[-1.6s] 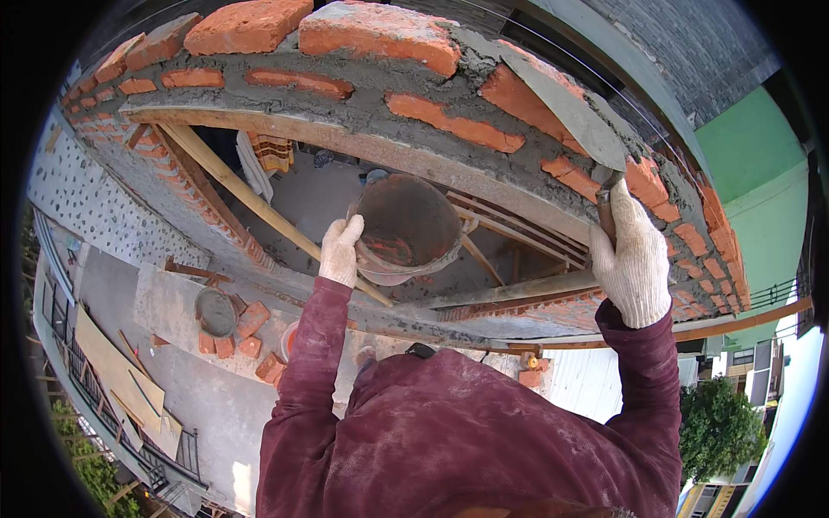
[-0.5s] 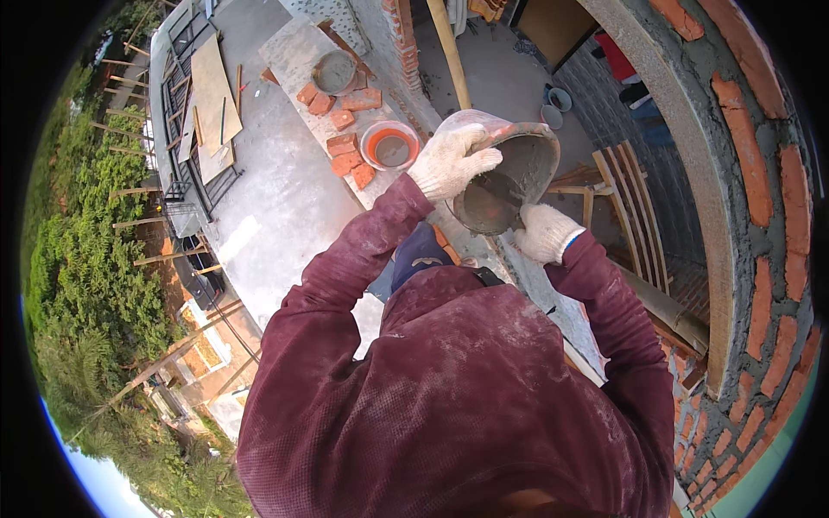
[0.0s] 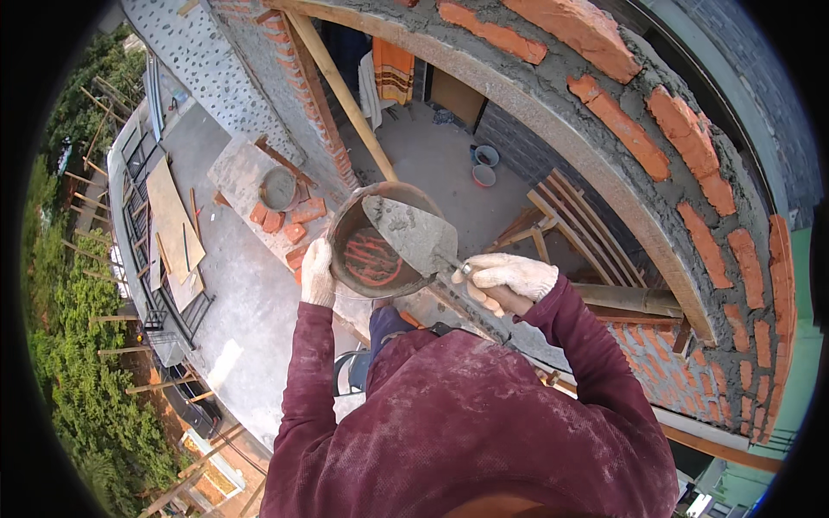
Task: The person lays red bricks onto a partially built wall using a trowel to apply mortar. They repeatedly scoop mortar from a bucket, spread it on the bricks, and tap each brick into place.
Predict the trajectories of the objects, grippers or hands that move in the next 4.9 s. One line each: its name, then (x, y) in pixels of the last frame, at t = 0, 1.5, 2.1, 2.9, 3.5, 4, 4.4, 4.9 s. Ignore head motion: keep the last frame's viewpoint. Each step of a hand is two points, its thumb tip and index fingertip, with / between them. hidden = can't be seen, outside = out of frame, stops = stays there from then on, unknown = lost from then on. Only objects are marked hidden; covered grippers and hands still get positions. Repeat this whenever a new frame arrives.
steel trowel with wooden handle: (425, 242) (647, 169) (454, 300) (414, 298) (441, 318) (459, 347) (481, 355) (487, 394)
nearly empty mortar bucket: (385, 241) (339, 279) (268, 287) (272, 240) stops
bucket full of mortar: (278, 188) (278, 188) (278, 188) (278, 188) (293, 184) (367, 183) (432, 267) (483, 340)
left hand: (323, 236)/(335, 234) (305, 306)/(308, 310) (270, 314)/(275, 310) (272, 254)/(276, 266) (274, 174)/(277, 175) (332, 177)/(336, 188) (441, 264)/(440, 272) (493, 358)/(489, 363)
right hand: (476, 274)/(458, 283) (635, 234)/(643, 230) (466, 322)/(469, 327) (417, 309)/(419, 315) (438, 335)/(438, 342) (444, 370)/(448, 373) (464, 378)/(466, 380) (473, 407)/(476, 413)

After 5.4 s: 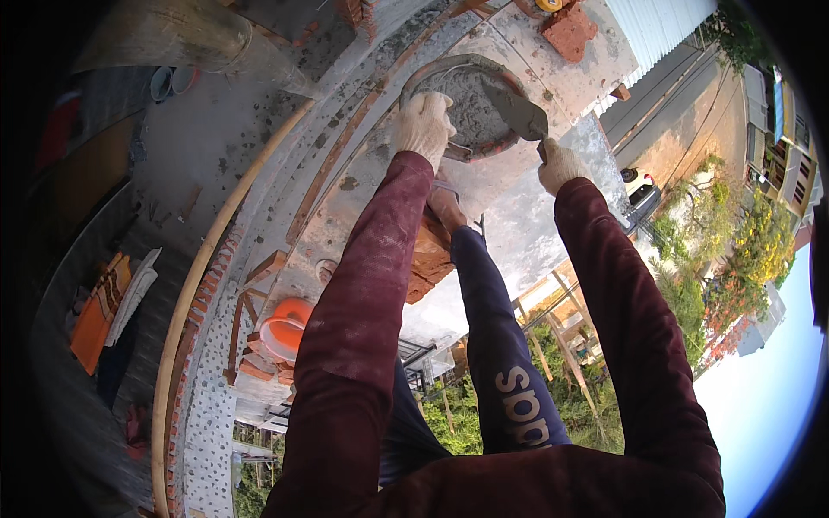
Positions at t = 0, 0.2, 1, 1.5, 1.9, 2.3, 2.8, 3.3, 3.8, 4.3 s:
steel trowel with wooden handle: (523, 118) (508, 125) (505, 129) hidden hidden hidden hidden hidden hidden hidden
left hand: (440, 98)/(448, 102) (414, 99)/(410, 93) (339, 154)/(309, 128) (252, 358)/(252, 337) (251, 384)/(251, 356) (296, 406)/(301, 387) (302, 388)/(311, 372) unknown
right hand: (548, 165)/(546, 152) (524, 166)/(523, 158) (530, 183)/(536, 175) unknown

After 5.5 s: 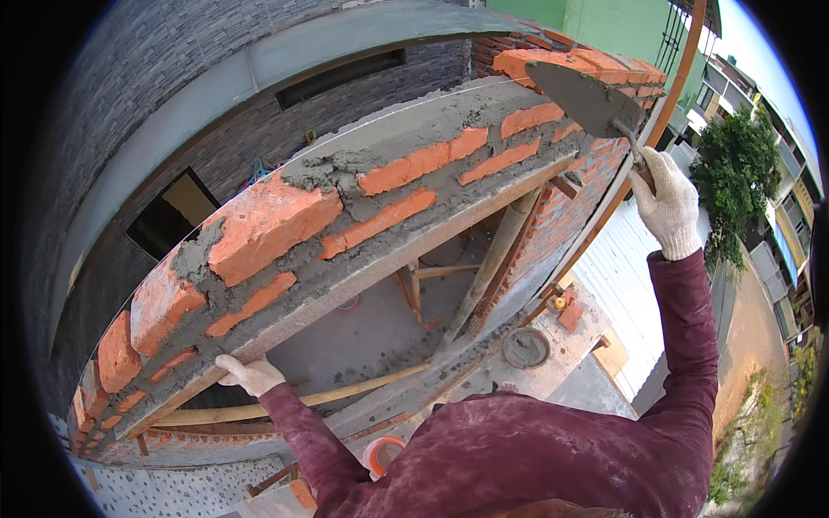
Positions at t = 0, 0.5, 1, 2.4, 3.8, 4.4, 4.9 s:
steel trowel with wooden handle: (601, 107) (400, 76) (537, 193) (509, 369) (437, 340) (590, 307) (605, 343)
red brick: (476, 420) (476, 420) (476, 420) (469, 433) (419, 393) (394, 60) (436, 84)
left hand: (218, 356)/(221, 371) (218, 350)/(220, 367) (394, 456)/(396, 461) (483, 431)/(454, 442) (429, 403)/(374, 364) (404, 56)/(407, 7) (449, 87)/(453, 47)
right hand: (634, 172)/(639, 149) (475, 59)/(475, 54) (563, 222)/(548, 199) (526, 381)/(529, 380) (484, 382)/(470, 365) (581, 349)/(582, 347) (593, 380)/(596, 381)

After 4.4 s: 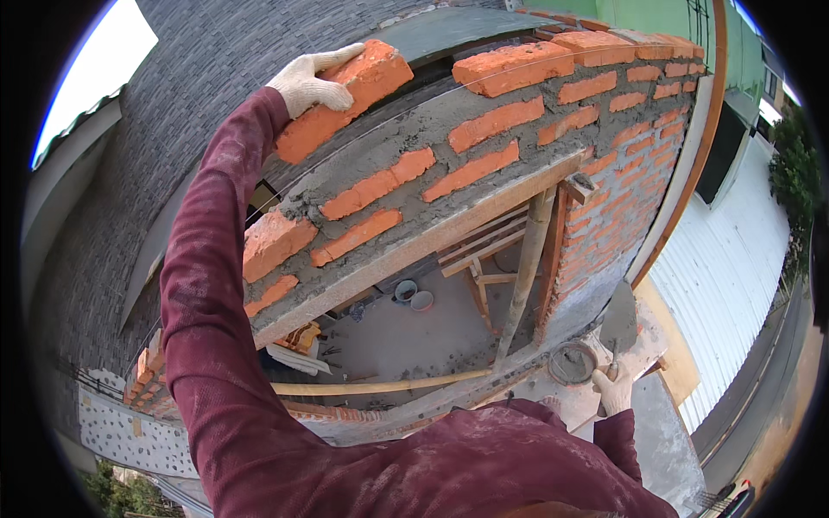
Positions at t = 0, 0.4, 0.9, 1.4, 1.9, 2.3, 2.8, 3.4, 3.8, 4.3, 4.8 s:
steel trowel with wooden handle: (619, 326) (638, 369) (628, 345) (638, 192) hidden hidden hidden (359, 89) (504, 60) (434, 158) (552, 146)
red brick: (345, 101) (398, 107) (400, 115) (406, 110) (410, 103) (410, 105) (403, 108) (402, 113) (395, 119) (408, 105) (404, 109)
left hand: (339, 102)/(358, 46) (400, 110)/(422, 64) (408, 120)/(426, 71) (411, 126)/(421, 72) (378, 140)/(367, 107) (379, 140)/(371, 100) (368, 141)/(359, 103) (369, 139)/(357, 107) (355, 132)/(351, 111) (365, 111)/(365, 104) (258, 114)/(270, 99)
right hand: (600, 372)/(604, 369) (615, 408)/(618, 410) (610, 384)/(617, 387) (633, 263)/(635, 255) (464, 11)/outside (440, 56)/(449, 48) (406, 31)/(421, 26) (404, 63)/(423, 53) (445, 37)/(465, 38) (503, 200)/(496, 177) (605, 185)/(598, 177)

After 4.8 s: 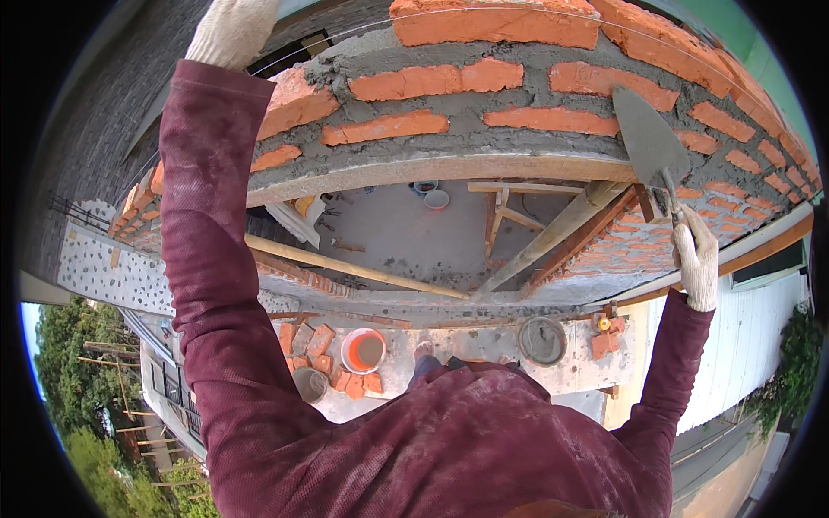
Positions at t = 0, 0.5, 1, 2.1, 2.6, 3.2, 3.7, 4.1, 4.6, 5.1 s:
steel trowel with wooden handle: (654, 149) (587, 349) (555, 356) (556, 358) (559, 299) outside outside (338, 71) (314, 91) (293, 74)
left hand: outside (403, 352)/(399, 349) (389, 410)/(387, 390) (399, 390)/(396, 370) (409, 330)/(404, 318) (375, 340)/(370, 339) (360, 347)/(361, 348) (364, 324)/(367, 324) (359, 325)/(363, 328) (365, 335)/(369, 340)
right hand: (681, 229)/(678, 212) (582, 377)/(586, 377) (550, 372)/(550, 373) (555, 392)/(559, 390) (608, 380)/(613, 365) outside outside (349, 112)/(409, 88) (312, 140)/(365, 108) (265, 70)/(314, 83)

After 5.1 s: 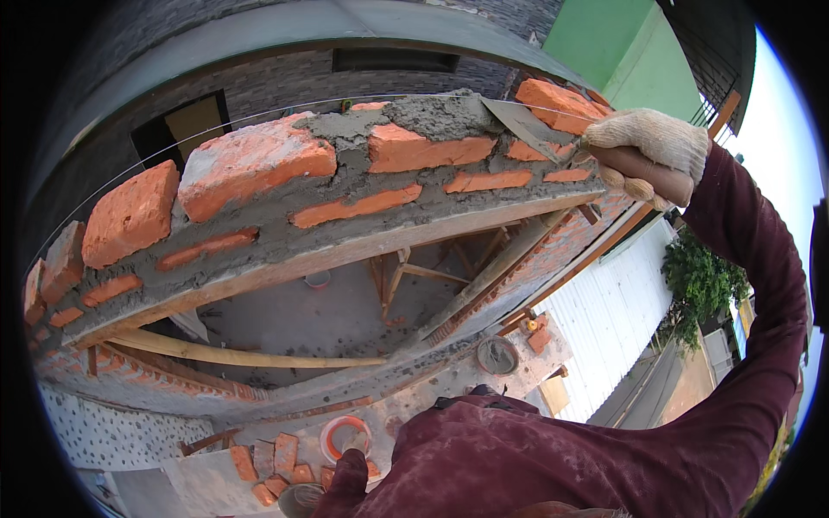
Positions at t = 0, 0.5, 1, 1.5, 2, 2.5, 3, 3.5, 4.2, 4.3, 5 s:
steel trowel with wooden handle: (534, 132) (453, 118) (489, 157) (561, 266) (518, 357) (505, 372) (498, 371) (549, 347) (497, 52) (441, 37) (517, 163)
left hand: (359, 428)/(360, 432) (364, 427)/(364, 431) (337, 406)/(339, 410) (357, 431)/(345, 429) (403, 473)/(381, 453) (439, 488)/(410, 472) (445, 491)/(416, 471) (386, 426)/(359, 424) (333, 212)/(286, 187) (339, 204)/(295, 179) (380, 206)/(315, 158)
right hand: (595, 138)/(588, 157) (548, 73)/(529, 119) (531, 217)/(533, 193) (570, 309)/(574, 300) (529, 369)/(529, 369) (505, 383)/(505, 382) (507, 387)/(509, 384) (573, 364)/(573, 362) (582, 94)/(561, 83) (529, 75)/(523, 66) (615, 187)/(607, 176)

